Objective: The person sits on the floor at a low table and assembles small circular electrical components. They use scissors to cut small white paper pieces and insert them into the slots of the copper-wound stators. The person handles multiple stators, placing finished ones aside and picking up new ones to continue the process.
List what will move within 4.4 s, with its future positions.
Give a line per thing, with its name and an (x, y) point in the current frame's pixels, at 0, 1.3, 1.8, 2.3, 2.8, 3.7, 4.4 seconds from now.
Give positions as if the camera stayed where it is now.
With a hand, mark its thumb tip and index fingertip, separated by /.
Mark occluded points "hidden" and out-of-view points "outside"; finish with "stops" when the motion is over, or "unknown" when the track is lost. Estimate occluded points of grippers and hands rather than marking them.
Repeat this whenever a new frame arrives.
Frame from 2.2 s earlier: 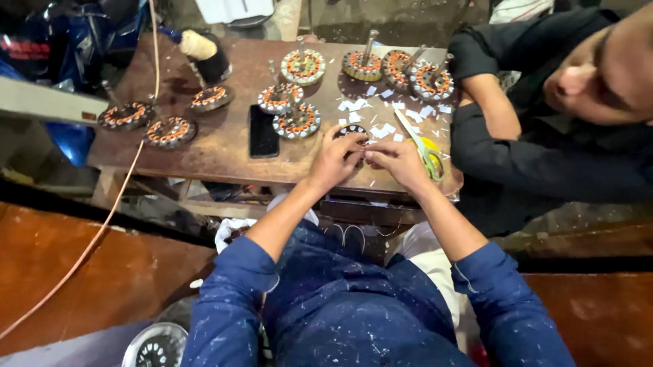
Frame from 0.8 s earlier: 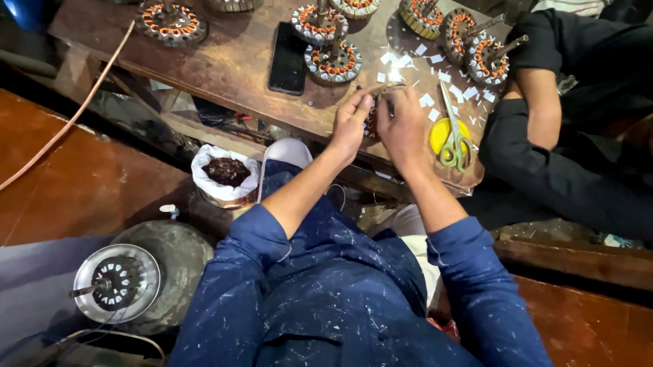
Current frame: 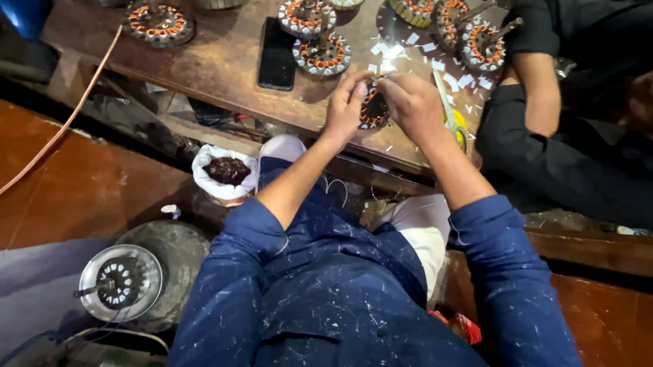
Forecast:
copper-wound stator with white paper inserts: (372, 106) (370, 108) (386, 125) (392, 120) (395, 112) outside outside
left hand: (364, 84)/(372, 72) (364, 86)/(372, 74) (380, 132)/(388, 116) (381, 123)/(390, 113) (392, 114)/(390, 99) outside outside
right hand: (383, 91)/(380, 82) (378, 87)/(381, 81) (400, 130)/(407, 112) (397, 127)/(409, 103) (399, 120)/(409, 95) (408, 141)/(426, 123) (400, 128)/(414, 117)

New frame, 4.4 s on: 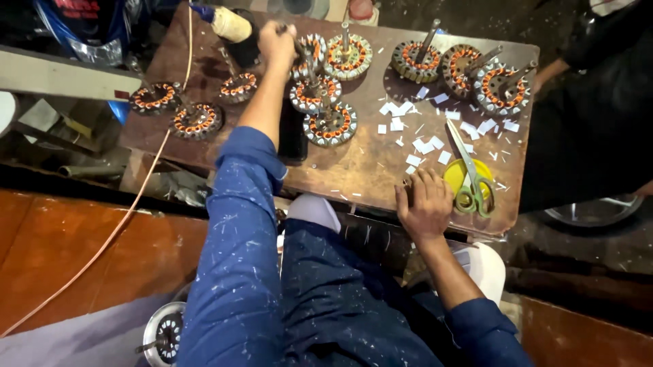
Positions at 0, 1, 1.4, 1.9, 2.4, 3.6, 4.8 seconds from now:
copper-wound stator with white paper inserts: (307, 55) (290, 77) stops
dark copper-wound stator: (197, 120) (197, 120) (197, 120) (197, 120) (206, 141) (351, 194) (346, 174)
left hand: (291, 30)/(285, 31) (284, 239)/(291, 238) (347, 214)/(332, 193) (200, 167)/(170, 154) (207, 146)/(209, 146) (343, 196)/(335, 181) (343, 176)/(331, 165)
right hand: (399, 187)/(412, 175) (390, 188)/(403, 176) (390, 194)/(408, 178) (398, 194)/(408, 191) (406, 213)/(413, 202) (376, 138)/(374, 122) (463, 190)/(469, 167)

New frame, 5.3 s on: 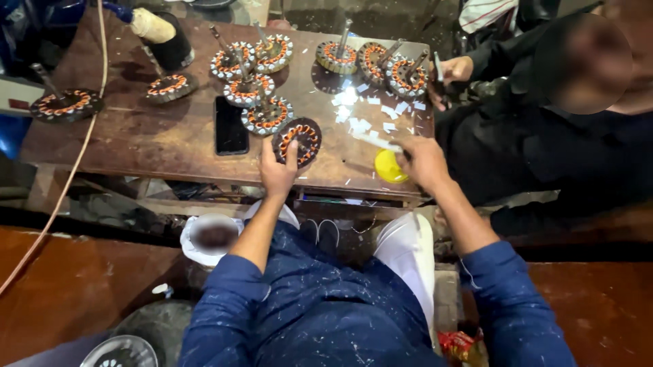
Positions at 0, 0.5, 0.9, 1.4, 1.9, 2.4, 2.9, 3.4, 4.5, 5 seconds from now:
green-handled scissors: (393, 148) (382, 163) (382, 163) (382, 163) (382, 163) (382, 163) (382, 163) (386, 161) (409, 150) (409, 150)
pile of white paper pieces: (359, 112) (359, 112) (332, 97) (343, 106) (338, 93) (335, 105) (327, 117) (342, 124) stops
right hand: (398, 155)/(392, 142) (392, 120)/(409, 115) (357, 124)/(370, 110) (364, 139)/(376, 108) (344, 111)/(371, 86) (333, 104)/(340, 87) (330, 112)/(329, 100) (397, 167)/(392, 152) (347, 130)/(342, 120) (351, 125)/(348, 122)

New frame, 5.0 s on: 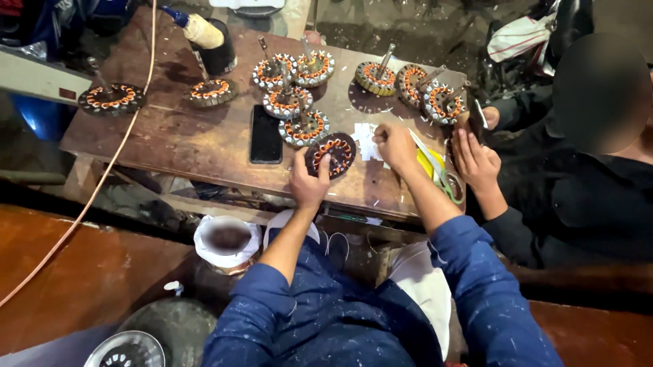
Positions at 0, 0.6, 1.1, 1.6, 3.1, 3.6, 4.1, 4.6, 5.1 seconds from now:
dark copper-wound stator: (332, 155) (350, 152) stops
green-handled scissors: (438, 170) (436, 156) (444, 171) (395, 228) (434, 240) (415, 249) (400, 239) (404, 224) (407, 215)
small white paper piece: hidden (375, 183) (376, 190) (388, 199) (374, 182) hidden hidden hidden hidden
small white paper piece: hidden hidden hidden hidden hidden (383, 162) (391, 177) (401, 188) (398, 191)
left hand: (327, 154)/(310, 145) (378, 186)/(378, 171) (377, 191)/(380, 182) (387, 201)/(389, 193) (373, 158)/(372, 157) (384, 167)/(384, 162) (393, 177)/(394, 177) (400, 186)/(403, 186) (399, 188)/(401, 189)
right hand: (378, 138)/(376, 134) (425, 180)/(421, 166) (441, 196)/(445, 173) (373, 254)/(392, 214) (409, 253)/(427, 232) (392, 263)/(408, 241) (379, 261)/(393, 238) (382, 240)/(399, 212) (381, 234)/(401, 205)

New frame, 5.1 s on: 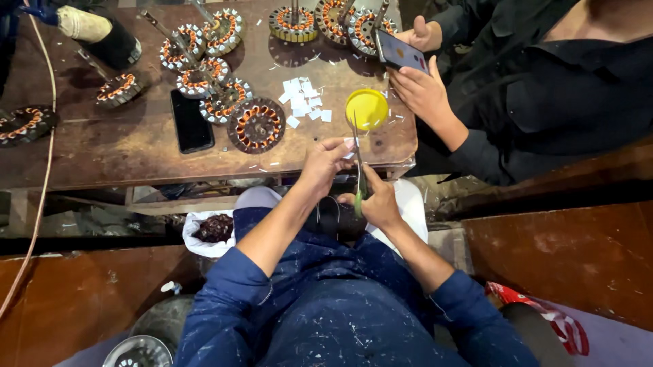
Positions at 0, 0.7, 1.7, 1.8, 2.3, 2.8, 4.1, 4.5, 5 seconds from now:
green-handled scissors: (359, 171) (373, 182) (381, 184) (383, 189) (394, 199) (401, 202) (398, 205) (391, 147) (368, 114)
small white paper piece: (350, 147) (340, 145) (359, 128) (355, 123) hidden hidden hidden hidden hidden
small white paper piece: hidden hidden hidden hidden hidden hidden (327, 65) (354, 124) (338, 136)
left hand: (350, 144)/(353, 144) (337, 141)/(335, 128) (358, 136)/(358, 119) (355, 131)/(350, 104) (298, 86)/(298, 88) (306, 84)/(307, 80) (329, 66)/(328, 63) (353, 124)/(354, 119) (332, 130)/(339, 133)
right hand: (338, 198)/(354, 162) (355, 209)/(370, 183) (362, 214)/(374, 187) (362, 214)/(377, 186) (374, 219)/(389, 195) (380, 215)/(395, 195) (379, 221)/(393, 198) (365, 164)/(379, 142) (358, 148)/(360, 120)

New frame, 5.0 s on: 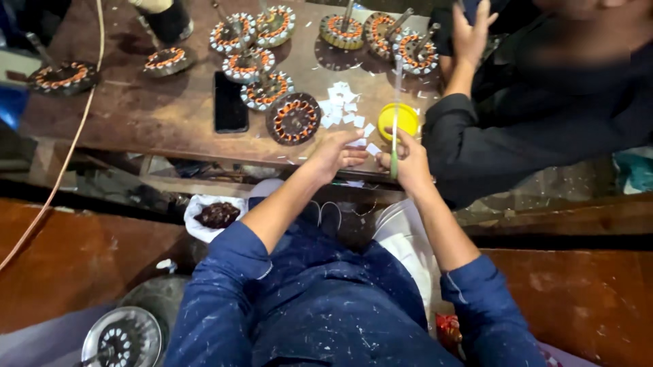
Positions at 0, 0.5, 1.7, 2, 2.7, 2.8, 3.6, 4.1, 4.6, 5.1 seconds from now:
green-handled scissors: (395, 127) (385, 128) (372, 183) (381, 186) (373, 191) (373, 192) (384, 196) (382, 188) (407, 200) (404, 216)
small white paper piece: (360, 143) (365, 150) (365, 156) (351, 149) (370, 145) (370, 148) hidden hidden hidden hidden
left hand: (357, 136)/(361, 140) (361, 149)/(365, 145) (361, 156)/(364, 150) (350, 142)/(353, 131) (366, 147)/(370, 140) (367, 147)/(370, 140) (364, 134)/(365, 128) (377, 140)/(379, 126) (338, 102)/(337, 105) (328, 96)/(329, 94)
right hand: (380, 157)/(385, 131) (375, 152)/(373, 128) (355, 206)/(367, 175) (361, 204)/(373, 179) (354, 211)/(371, 183) (354, 207)/(371, 177) (364, 213)/(381, 187) (361, 208)/(378, 179) (382, 216)/(400, 190) (384, 224)/(402, 200)

